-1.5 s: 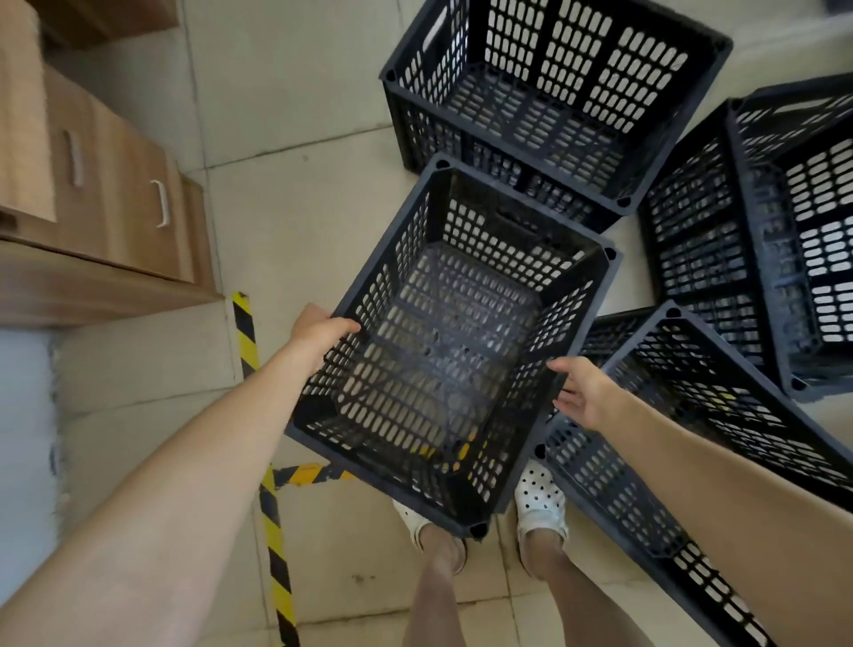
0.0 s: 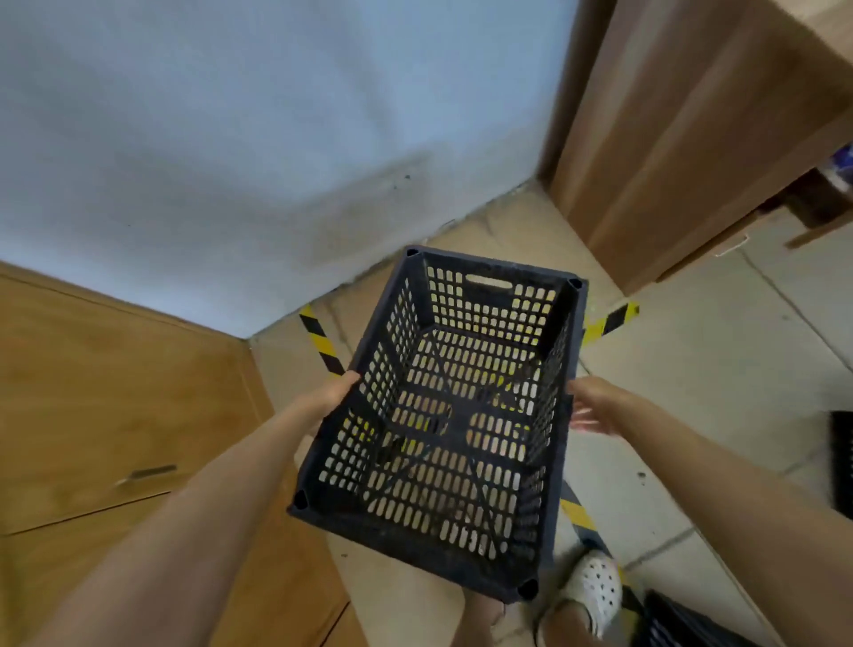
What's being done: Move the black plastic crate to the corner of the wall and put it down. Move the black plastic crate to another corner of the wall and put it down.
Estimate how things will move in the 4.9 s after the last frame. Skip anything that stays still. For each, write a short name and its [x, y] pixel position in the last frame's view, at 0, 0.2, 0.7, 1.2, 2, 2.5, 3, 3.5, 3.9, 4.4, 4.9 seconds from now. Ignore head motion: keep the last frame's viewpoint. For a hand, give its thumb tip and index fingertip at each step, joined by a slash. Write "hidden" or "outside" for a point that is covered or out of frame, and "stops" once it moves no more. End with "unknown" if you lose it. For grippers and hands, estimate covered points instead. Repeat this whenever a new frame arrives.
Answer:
black plastic crate: [450, 416] [432, 391] [447, 306] [452, 286] [457, 270] [470, 268] stops
black plastic crate: [842, 460] [842, 460] [842, 460] [842, 460] [842, 460] [842, 460] [842, 460] [842, 460] [842, 460] [842, 460] outside
left hand: [358, 376]/[363, 402] [326, 398]/[329, 399] [371, 339]/[354, 341] [399, 334]/[380, 333] [425, 261]/[416, 257] [517, 222]/[513, 208] [627, 319]/[633, 303] outside outside outside outside
right hand: [567, 388]/[559, 400] [544, 359]/[534, 360] [537, 254]/[526, 254] [508, 234]/[509, 238] [498, 223]/[495, 232] [573, 215]/[567, 234] [717, 357]/[695, 362] outside outside outside outside

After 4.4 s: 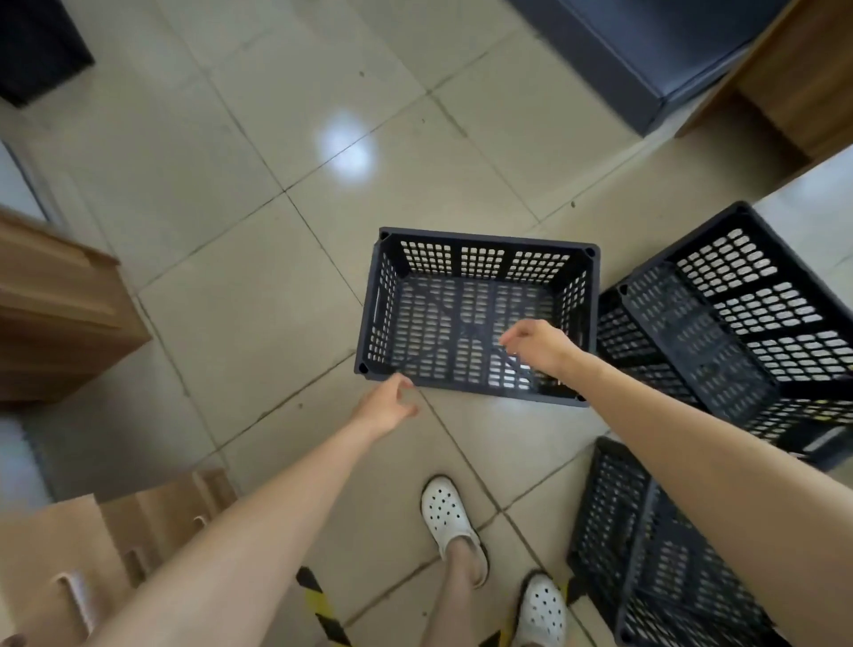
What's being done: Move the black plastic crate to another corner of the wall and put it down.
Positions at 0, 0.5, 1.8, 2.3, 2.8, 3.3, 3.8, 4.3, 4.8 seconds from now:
black plastic crate: [477, 317] [485, 323] [460, 338] [380, 382] [289, 434] outside hidden hidden outside
left hand: [419, 408]/[410, 388] [412, 384]/[401, 395] [368, 358]/[358, 378] [177, 428]/[177, 466] outside unknown
right hand: [509, 339]/[501, 343] [494, 261]/[493, 253] [496, 254]/[509, 256] [450, 292]/[472, 301] [302, 185]/[402, 216] unknown

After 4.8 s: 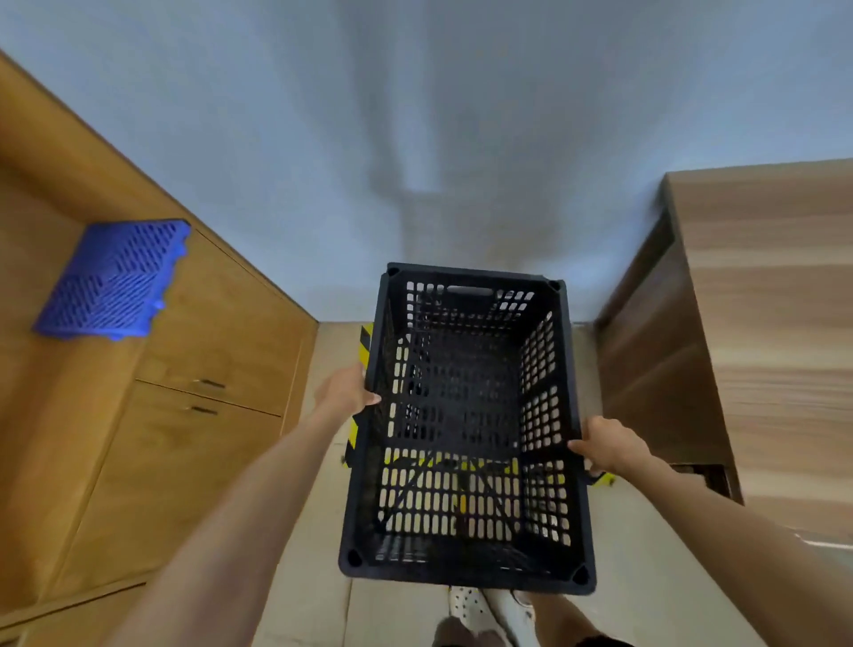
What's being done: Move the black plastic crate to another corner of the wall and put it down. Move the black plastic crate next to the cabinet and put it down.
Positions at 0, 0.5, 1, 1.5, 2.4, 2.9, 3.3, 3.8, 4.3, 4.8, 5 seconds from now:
black plastic crate: [464, 434] [461, 368] [460, 366] [465, 364] [463, 322] stops
left hand: [380, 399]/[362, 384] [376, 334]/[370, 325] [381, 329]/[377, 318] [385, 331]/[383, 316] [536, 389]/[549, 384] outside outside outside unknown
right hand: [570, 444]/[586, 447] [521, 374]/[537, 373] [514, 369]/[525, 362] [523, 361]/[531, 356] [602, 497]/[595, 495] outside outside outside outside unknown

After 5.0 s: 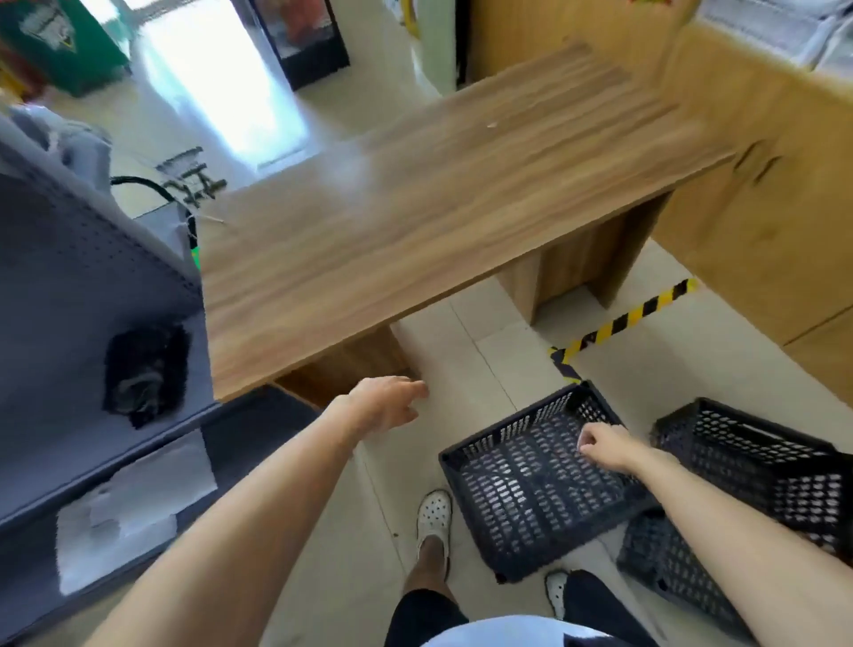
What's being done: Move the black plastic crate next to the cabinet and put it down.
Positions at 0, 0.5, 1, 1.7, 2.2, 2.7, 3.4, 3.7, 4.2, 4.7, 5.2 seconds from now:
black plastic crate: [544, 480] [544, 480] [544, 472] [535, 472] [484, 465] [587, 437] outside outside hidden hidden hidden
left hand: [415, 406]/[428, 384] [471, 384]/[484, 371] [489, 444]/[491, 423] [480, 439]/[477, 426] [468, 387]/[464, 377] [550, 339]/[543, 325] outside outside unknown
right hand: [585, 445]/[580, 451] [554, 485]/[549, 493] [559, 529]/[571, 539] [558, 531]/[559, 541] [554, 506]/[563, 504] [704, 539]/[723, 550] outside outside unknown

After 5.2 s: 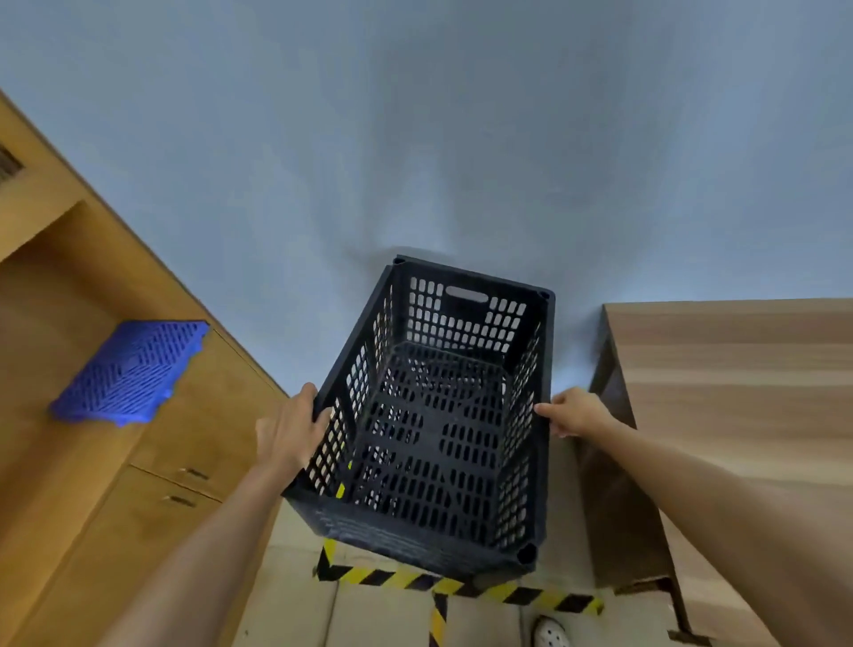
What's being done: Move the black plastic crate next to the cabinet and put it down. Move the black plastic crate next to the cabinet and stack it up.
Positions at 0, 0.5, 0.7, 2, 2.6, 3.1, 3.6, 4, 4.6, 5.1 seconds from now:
black plastic crate: [433, 420] [420, 396] stops
left hand: [327, 408]/[316, 407] [328, 413]/[316, 407] [325, 416]/[312, 407] [233, 477]/[235, 475] outside unknown
right hand: [535, 406]/[554, 429] [496, 369]/[517, 379] [495, 368]/[516, 378] [377, 406]/[371, 388] [191, 642]/outside outside outside outside outside outside

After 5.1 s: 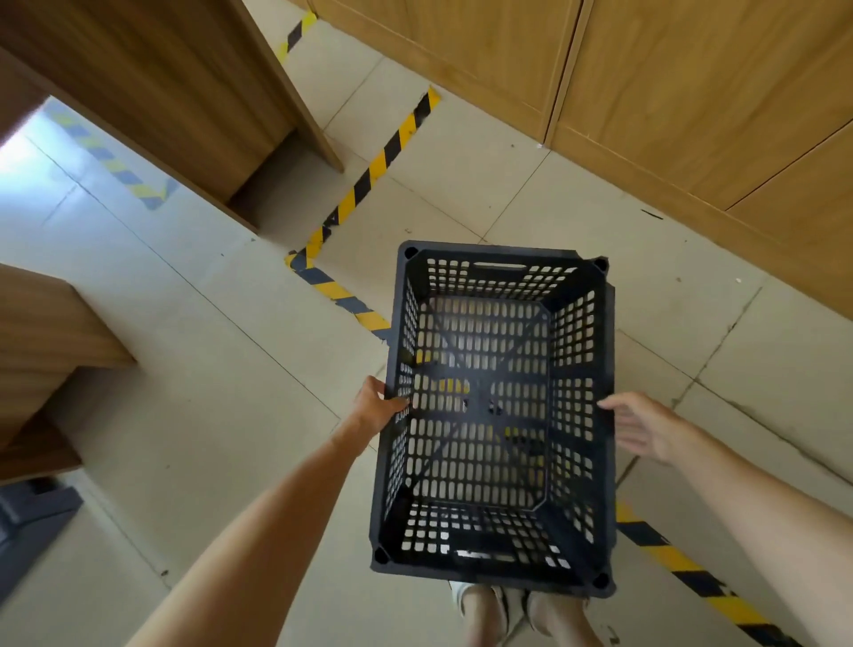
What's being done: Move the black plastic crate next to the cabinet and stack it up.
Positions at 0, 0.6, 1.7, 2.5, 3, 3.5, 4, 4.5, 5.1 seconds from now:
black plastic crate: [496, 414] [352, 370] outside [492, 99] outside hidden hidden hidden hidden
left hand: [405, 396]/[388, 396] [58, 196]/[19, 204] unknown
right hand: [597, 413]/[603, 419] [572, 295]/[585, 317] unknown

